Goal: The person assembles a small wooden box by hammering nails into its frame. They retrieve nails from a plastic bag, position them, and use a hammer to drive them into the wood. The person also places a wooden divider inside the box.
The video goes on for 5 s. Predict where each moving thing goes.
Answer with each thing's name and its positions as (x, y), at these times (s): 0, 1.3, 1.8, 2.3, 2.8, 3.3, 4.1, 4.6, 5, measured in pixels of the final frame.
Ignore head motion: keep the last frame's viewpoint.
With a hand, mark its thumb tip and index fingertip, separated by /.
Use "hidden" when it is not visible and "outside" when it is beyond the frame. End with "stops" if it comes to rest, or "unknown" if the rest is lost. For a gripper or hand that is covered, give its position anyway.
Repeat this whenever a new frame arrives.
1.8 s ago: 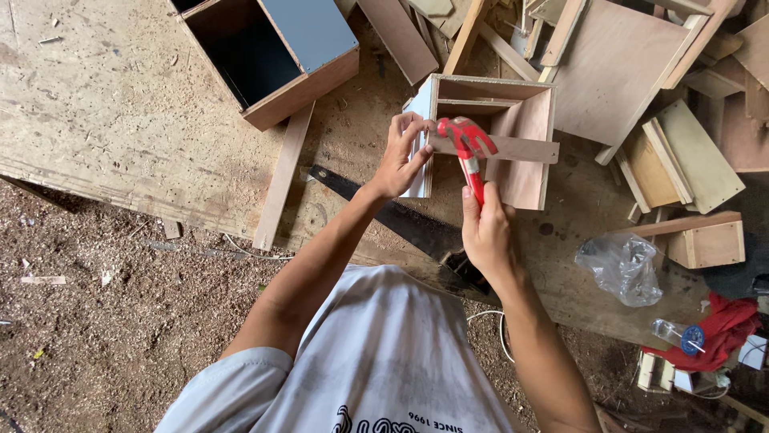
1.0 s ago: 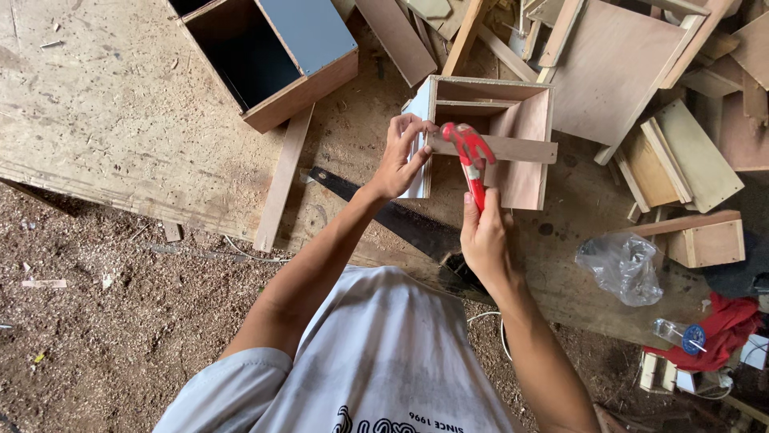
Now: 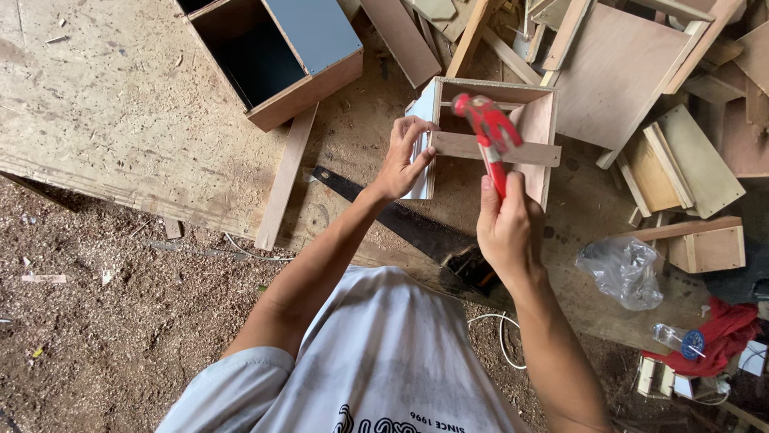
red claw hammer: (496, 172) (479, 173) (523, 205) (485, 173) (472, 177) (526, 199) (531, 203) (492, 177) (484, 184)
right hand: (485, 178)/(494, 181) (473, 183)/(481, 194) (498, 199)/(499, 195) (481, 187)/(490, 198) (467, 188)/(476, 198) (506, 201)/(508, 199) (511, 204)/(508, 198) (485, 190)/(492, 201) (475, 191)/(480, 197)

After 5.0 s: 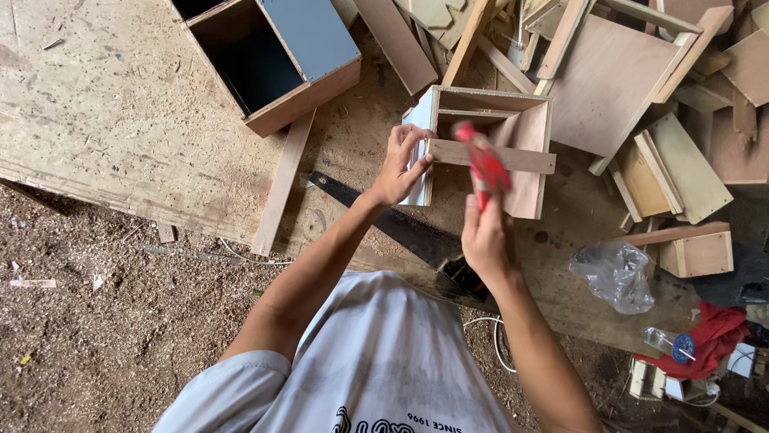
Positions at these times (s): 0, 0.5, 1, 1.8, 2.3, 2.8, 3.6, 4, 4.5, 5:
red claw hammer: (483, 189) (507, 199) (460, 191) (518, 221) (490, 234) (473, 202) (459, 196) (464, 209) (484, 208) (448, 201)
small plywood box with white side and cross slat: (481, 149) (480, 150) (481, 154) (478, 161) (480, 164) stops
left hand: (432, 159)/(432, 136) (430, 158)/(431, 138) (429, 160)/(429, 139) (426, 164)/(426, 143) stops
right hand: (474, 196)/(479, 201) (490, 205)/(490, 205) (457, 205)/(466, 217) (499, 223)/(507, 207) (476, 228)/(479, 221) (467, 211)/(465, 219) (456, 207)/(460, 222) (456, 210)/(459, 201) (479, 211)/(476, 217) (446, 212)/(450, 218)

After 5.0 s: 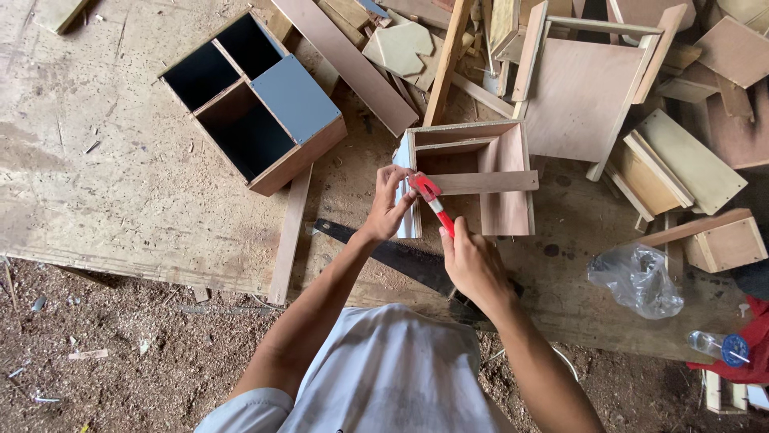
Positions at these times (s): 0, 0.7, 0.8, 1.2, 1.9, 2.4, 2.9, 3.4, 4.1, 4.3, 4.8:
red claw hammer: (443, 218) (442, 218) (441, 221) (479, 225) (465, 218) (445, 214) (474, 221) (449, 221) (498, 242) (535, 253) (608, 273)
small plywood box with white side and cross slat: (466, 180) (465, 179) (463, 179) (464, 179) (462, 179) (466, 181) (464, 180) (463, 179) (468, 172) (469, 159) (469, 159)
left hand: (413, 191)/(412, 171) (413, 192)/(413, 172) (413, 193)/(413, 175) (413, 193)/(412, 173) (411, 195)/(410, 175) (412, 194)/(411, 174) (413, 194)/(411, 174) (414, 195)/(412, 172) (421, 205)/(408, 144) (428, 201)/(405, 140) (540, 246)/(554, 217)
right hand: (443, 229)/(451, 233) (441, 228)/(448, 231) (441, 231)/(450, 232) (471, 233)/(472, 231) (459, 224)/(463, 228) (445, 227)/(454, 235) (462, 219)/(466, 208) (447, 230)/(459, 240) (479, 239)/(480, 249) (503, 246)/(500, 255) (551, 260)/(542, 271)

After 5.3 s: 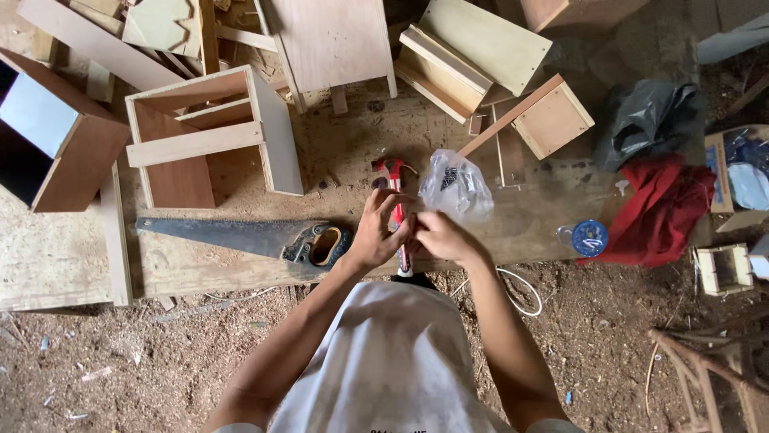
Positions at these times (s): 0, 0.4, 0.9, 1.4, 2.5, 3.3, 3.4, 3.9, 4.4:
red claw hammer: (399, 210) (399, 210) (399, 210) (399, 210) (399, 210) (390, 203) (394, 200) (373, 209) (251, 212)
clear plastic bag of nails: (457, 188) (457, 193) (452, 192) (467, 197) (451, 203) (402, 213) stops
small metal nail: hidden hidden hidden hidden (435, 185) (241, 186) (198, 177) (177, 151) (187, 163)
left hand: (413, 222)/(411, 198) (451, 223)/(452, 199) (442, 215)/(443, 195) (453, 192)/(453, 174) (431, 198)/(429, 178) (240, 191)/(240, 184) (197, 183)/(196, 179) (174, 160)/(179, 152) (184, 170)/(185, 161)
right hand: (415, 232)/(408, 234) (439, 181)/(441, 187) (454, 180)/(455, 181) (460, 179)/(464, 178) (433, 190)/(430, 183) (388, 198)/(398, 172) (402, 198)/(415, 173) (398, 194)/(402, 184) (296, 201)/(298, 187)

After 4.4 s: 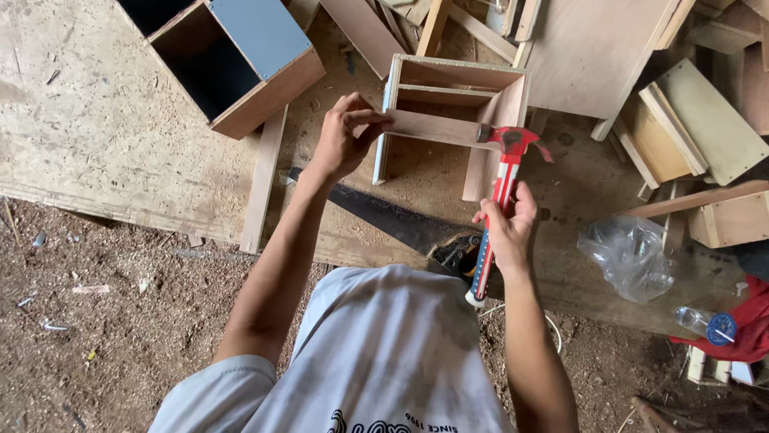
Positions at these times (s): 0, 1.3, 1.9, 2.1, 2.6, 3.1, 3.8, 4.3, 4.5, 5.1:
red claw hammer: (499, 202) (448, 158) (441, 159) (434, 162) (445, 152) (439, 157) (435, 154) (471, 143) (468, 152) (459, 144)
left hand: (386, 126)/(389, 118) (394, 125)/(398, 120) (393, 128)/(400, 122) (394, 128)/(397, 122) (393, 127)/(397, 121) (398, 129)/(400, 120) (397, 126)/(400, 115) (399, 127)/(401, 117) (400, 128)/(401, 118) (403, 136)/(400, 117)
right hand: (486, 198)/(494, 185) (439, 162)/(448, 170) (436, 166)/(441, 169) (431, 169)/(439, 173) (441, 157)/(450, 165) (435, 163)/(445, 173) (431, 157)/(440, 166) (462, 152)/(465, 152) (457, 155)/(456, 149) (452, 151)/(460, 144)

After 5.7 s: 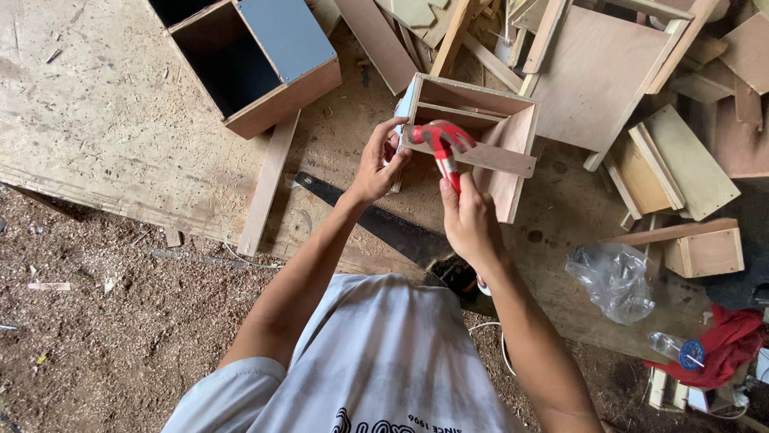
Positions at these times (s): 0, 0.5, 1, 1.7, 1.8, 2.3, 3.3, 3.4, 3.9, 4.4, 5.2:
red claw hammer: (452, 176) (481, 156) (478, 143) (484, 135) (473, 142) (481, 137) (485, 131) (481, 137) (459, 165) (458, 159) (464, 157)
left hand: (409, 151)/(405, 119) (407, 149)/(405, 119) (410, 146)/(406, 124) (413, 149)/(409, 124) (414, 149)/(409, 124) (415, 143)/(414, 124) (419, 146)/(411, 118) stops
right hand: (445, 178)/(452, 191) (472, 135)/(465, 155) (467, 121)/(472, 154) (472, 117)/(481, 150) (462, 131)/(477, 161) (471, 118)/(476, 147) (474, 127)/(485, 150) (468, 136)/(475, 153) (450, 164)/(462, 176) (451, 161)/(459, 171) (452, 157)/(462, 172)

